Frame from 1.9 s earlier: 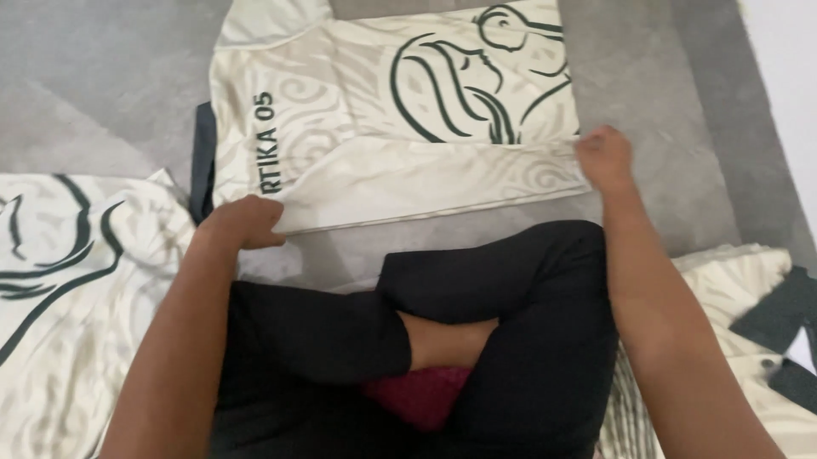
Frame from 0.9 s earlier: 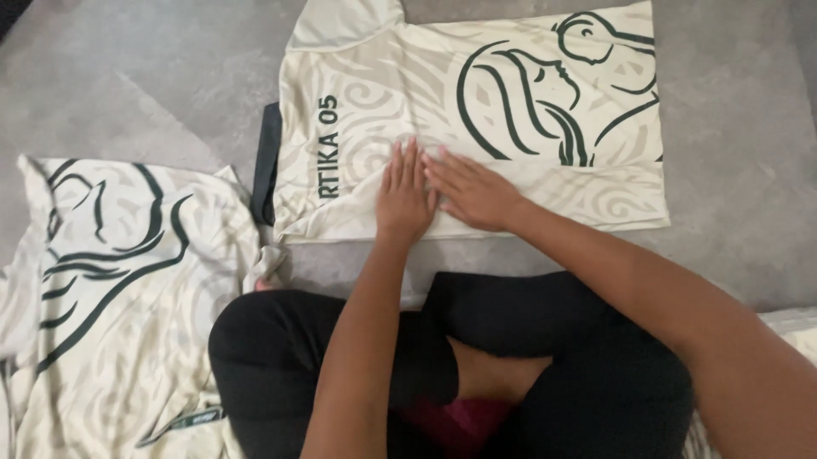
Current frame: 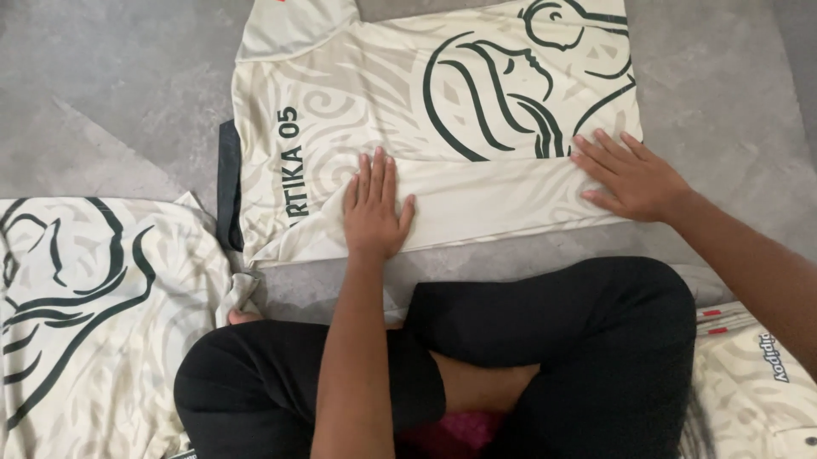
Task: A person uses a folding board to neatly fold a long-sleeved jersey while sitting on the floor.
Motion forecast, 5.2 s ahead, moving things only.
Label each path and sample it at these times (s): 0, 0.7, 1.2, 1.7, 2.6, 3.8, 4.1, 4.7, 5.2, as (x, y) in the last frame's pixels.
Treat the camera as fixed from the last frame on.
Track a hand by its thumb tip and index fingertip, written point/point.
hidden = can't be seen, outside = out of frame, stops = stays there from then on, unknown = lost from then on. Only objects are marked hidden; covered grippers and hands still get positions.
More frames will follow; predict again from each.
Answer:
cream patterned long-sleeved jersey: (437, 134) (437, 134) (437, 134) (437, 134) (437, 134) (430, 151) (432, 155) (434, 142) (435, 130)
left hand: (410, 197)/(387, 156) (412, 201)/(390, 160) (410, 199)/(387, 158) (413, 201)/(391, 161) (261, 244)/(272, 196) (247, 255)/(259, 233) (263, 263)/(271, 237) (306, 233)/(307, 221) (362, 242)/(360, 220)
right hand: (590, 197)/(578, 151) (464, 234)/(437, 202) (596, 204)/(584, 163) (421, 200)/(407, 165) (403, 214)/(392, 176) (398, 209)/(389, 172) (397, 211)/(390, 174) (394, 210)/(386, 172) (391, 210)/(382, 172)

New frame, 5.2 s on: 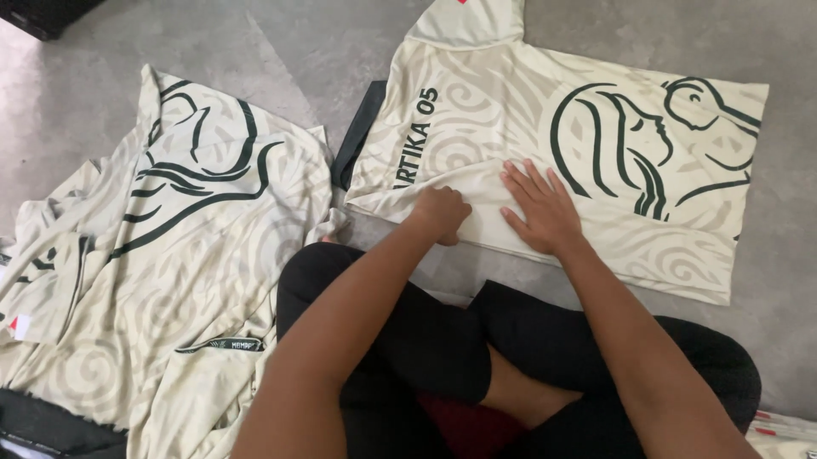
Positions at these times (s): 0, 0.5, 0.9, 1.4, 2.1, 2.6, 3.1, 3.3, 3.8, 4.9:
cream patterned long-sleeved jersey: (557, 159) (554, 165) (558, 170) (562, 165) (574, 170) (592, 182) (585, 178) (584, 177) (584, 189) (581, 194)
left hand: (451, 234)/(455, 214) (457, 238)/(459, 215) (462, 242)/(464, 217) (424, 240)/(427, 221) (437, 237)/(437, 237) (446, 259)/(461, 242) (451, 247)/(469, 242) (451, 248)/(466, 243) (448, 261)/(465, 250) (483, 238)/(473, 225)
right hand: (500, 212)/(502, 177) (502, 219)/(505, 186) (545, 218)/(536, 188) (726, 257)/(782, 258) (765, 292)/(775, 295) (590, 289)/(592, 268) (590, 291)/(587, 285) (590, 294)/(586, 288) (592, 307)/(587, 302) (592, 286)/(597, 286)

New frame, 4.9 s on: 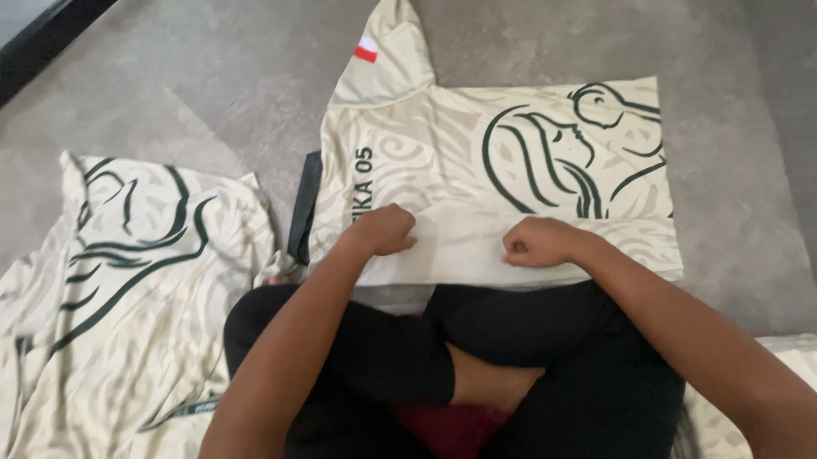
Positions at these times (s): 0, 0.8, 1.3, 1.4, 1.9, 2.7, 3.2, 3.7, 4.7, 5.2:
cream patterned long-sleeved jersey: (489, 186) (476, 171) (477, 169) (477, 172) (491, 190) (510, 223) (502, 225) (503, 224) (501, 218) (503, 226)
left hand: (413, 240)/(404, 231) (413, 97)/(412, 72) (380, 72)/(406, 50) (379, 69)/(394, 54) (379, 122)/(385, 102) (376, 197)/(367, 194) (454, 251)/(460, 248) (418, 202)/(408, 195) (342, 156)/(343, 161) (333, 163)/(326, 152)
right hand: (512, 260)/(518, 261) (609, 87)/(603, 82) (617, 80)/(612, 73) (620, 82)/(617, 76) (642, 151)/(642, 147) (587, 194)/(592, 187) (482, 269)/(478, 251) (568, 223)/(562, 218) (661, 194)/(660, 192) (669, 210)/(664, 197)

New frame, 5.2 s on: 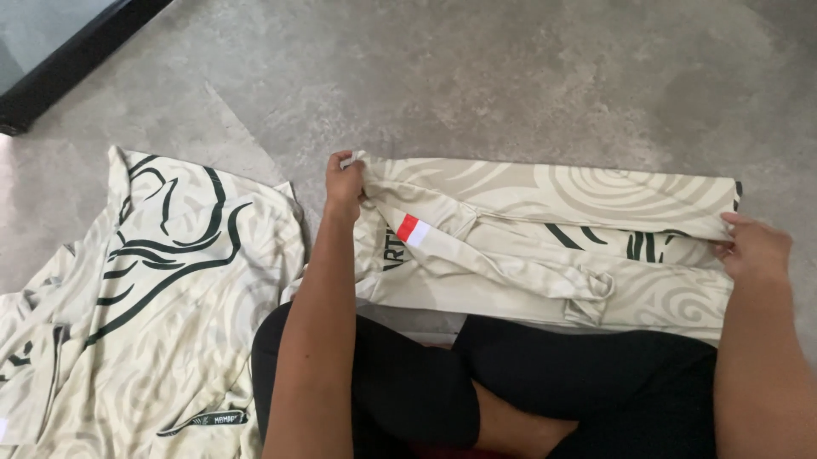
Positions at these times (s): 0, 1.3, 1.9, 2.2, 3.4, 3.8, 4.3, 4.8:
cream patterned long-sleeved jersey: (539, 242) (533, 236) (532, 222) stops
left hand: (359, 165)/(353, 152) (397, 171)/(382, 149) (422, 181)/(401, 149) (423, 181)/(405, 147) (449, 183)/(430, 149) stops
right hand: (735, 230)/(731, 216) (694, 205)/(718, 193) (435, 191)/(430, 161) (507, 197)/(504, 166) (572, 193)/(572, 162) (666, 189)/(683, 159) (484, 199)/(480, 169) (668, 196)/(675, 166)

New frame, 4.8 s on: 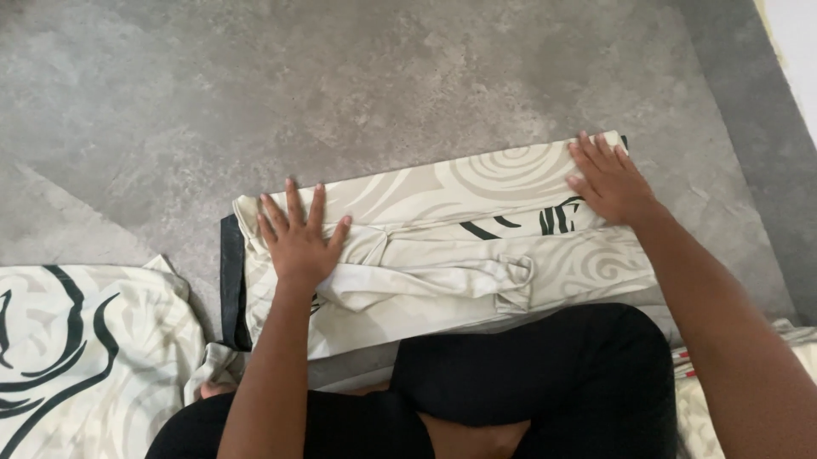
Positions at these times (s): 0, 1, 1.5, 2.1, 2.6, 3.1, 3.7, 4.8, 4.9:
cream patterned long-sleeved jersey: (440, 247) (440, 247) (440, 247) (440, 247) (449, 247) (454, 261) (458, 264) (450, 256) (450, 254)
left hand: (349, 222)/(319, 190) (316, 217)/(280, 194) (317, 217)/(284, 192) (321, 214)/(286, 192) (312, 211)/(277, 188) (332, 260)/(321, 247) (309, 225)/(305, 222) (298, 210)/(281, 215) (294, 211)/(276, 211)
right hand: (572, 182)/(572, 149) (367, 243)/(354, 209) (575, 193)/(573, 160) (585, 161)/(596, 149) (472, 299)/(478, 269) (494, 249)/(476, 241) (506, 216)/(508, 210) (597, 215)/(612, 203) (602, 206)/(620, 204)

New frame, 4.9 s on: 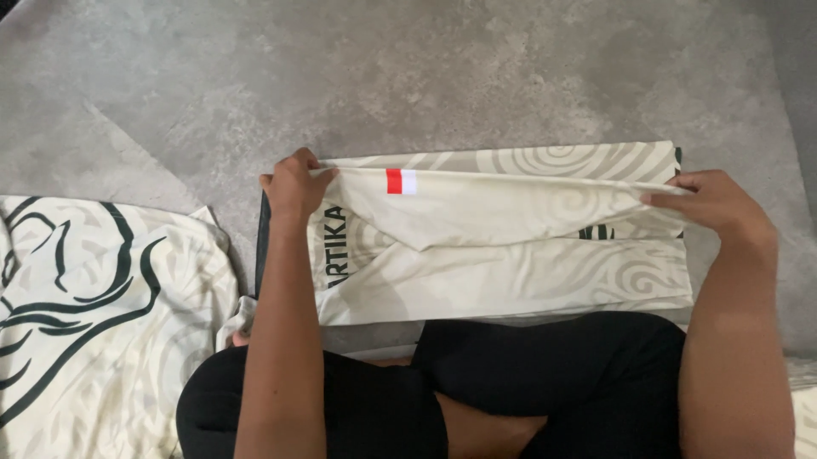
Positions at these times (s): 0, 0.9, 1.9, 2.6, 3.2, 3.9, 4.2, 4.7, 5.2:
left hand: (334, 173)/(317, 171) (310, 171)/(299, 170) (295, 173)/(294, 171) (382, 184)/(364, 153) (415, 283)/(402, 198) (394, 176)/(368, 149) (393, 169)/(357, 140) (395, 175)/(357, 145) (400, 168)/(360, 137)
right hand: (648, 203)/(667, 203) (661, 180)/(657, 171) (668, 169)/(661, 163) (572, 171)/(595, 131) (476, 266)/(483, 193) (457, 205)/(468, 162) (412, 192)/(420, 150) (570, 184)/(573, 143) (577, 182)/(596, 140)

